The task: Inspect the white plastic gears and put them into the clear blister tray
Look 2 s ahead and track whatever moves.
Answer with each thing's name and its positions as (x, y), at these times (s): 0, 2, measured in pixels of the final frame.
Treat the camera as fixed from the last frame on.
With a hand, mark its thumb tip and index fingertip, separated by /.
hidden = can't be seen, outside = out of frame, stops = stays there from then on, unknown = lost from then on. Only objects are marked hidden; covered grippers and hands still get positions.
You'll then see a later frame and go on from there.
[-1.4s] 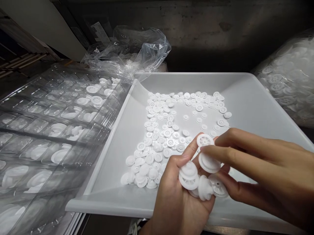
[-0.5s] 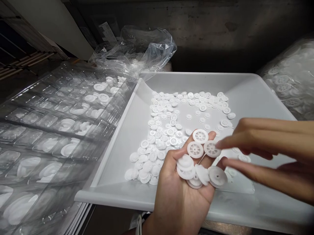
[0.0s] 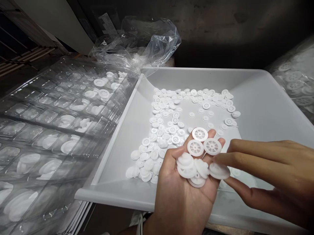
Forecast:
handful of white plastic gears: (200, 158) (194, 156)
left hand: (189, 138)/(200, 128) (181, 140)/(189, 127)

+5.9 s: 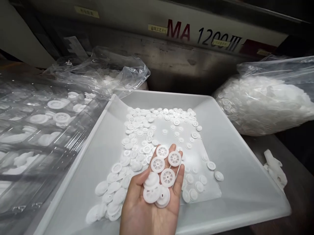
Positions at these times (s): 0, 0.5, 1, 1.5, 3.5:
handful of white plastic gears: (161, 176) (167, 175) (167, 175) (173, 176) (177, 173)
left hand: (158, 167)/(155, 154) (155, 166)/(161, 149) (157, 163)/(172, 147) (154, 163)/(170, 145) (160, 163)/(183, 149)

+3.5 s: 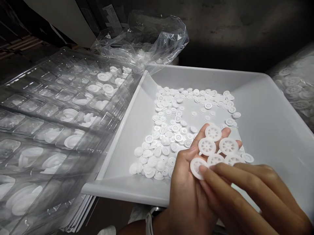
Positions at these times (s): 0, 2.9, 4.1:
handful of white plastic gears: (215, 151) (202, 148) (211, 154)
left hand: (197, 138)/(223, 128) (197, 153)/(190, 126) (206, 157)/(204, 126)

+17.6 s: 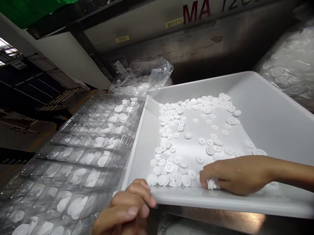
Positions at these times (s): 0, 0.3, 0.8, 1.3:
handful of white plastic gears: (212, 183) (216, 175) (201, 164) (206, 163)
right hand: (204, 192)/(198, 181) (208, 181)/(204, 174) (210, 157)/(188, 155) (207, 159)/(202, 150)

